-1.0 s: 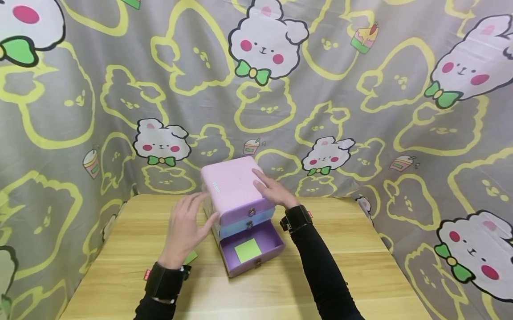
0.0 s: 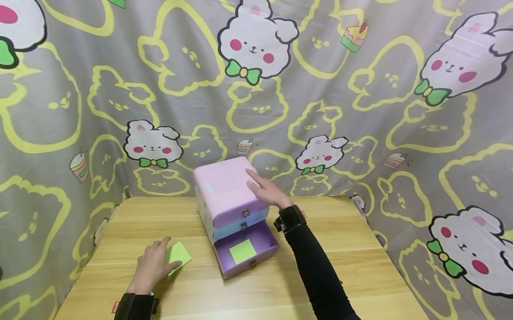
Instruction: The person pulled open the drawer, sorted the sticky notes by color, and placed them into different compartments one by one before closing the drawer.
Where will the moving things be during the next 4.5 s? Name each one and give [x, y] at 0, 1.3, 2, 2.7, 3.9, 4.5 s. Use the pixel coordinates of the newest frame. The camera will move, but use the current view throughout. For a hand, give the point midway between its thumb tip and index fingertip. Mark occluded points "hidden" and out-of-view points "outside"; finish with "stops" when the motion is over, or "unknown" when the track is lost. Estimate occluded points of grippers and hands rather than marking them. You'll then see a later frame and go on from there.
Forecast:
green sticky note pad: [178, 258] [178, 258] [177, 260] [188, 247] [227, 240] [235, 241]
left hand: [173, 253] [172, 265] [170, 262] [180, 252] [221, 245] [229, 243]

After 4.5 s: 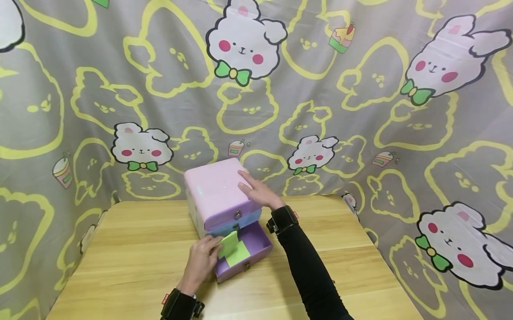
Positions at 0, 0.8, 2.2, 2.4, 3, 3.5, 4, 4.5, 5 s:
green sticky note pad: [228, 244] [236, 251] [239, 252] [239, 252] [241, 253] [235, 251] stops
left hand: [222, 245] [233, 249] [233, 257] [236, 251] [241, 243] [264, 270] [259, 289] [253, 276] [255, 271]

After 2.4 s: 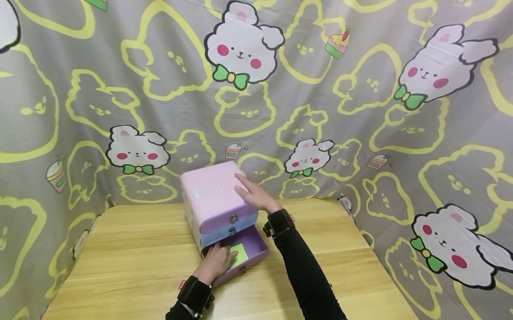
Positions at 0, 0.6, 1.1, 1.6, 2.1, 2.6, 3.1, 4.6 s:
purple plastic drawer: [240, 253] [240, 253] [240, 253] [240, 253] [236, 255] [236, 254] [233, 250] [228, 241]
left hand: [233, 254] [239, 247] [262, 273] [257, 292] [251, 279] [252, 274] [247, 263] [239, 240]

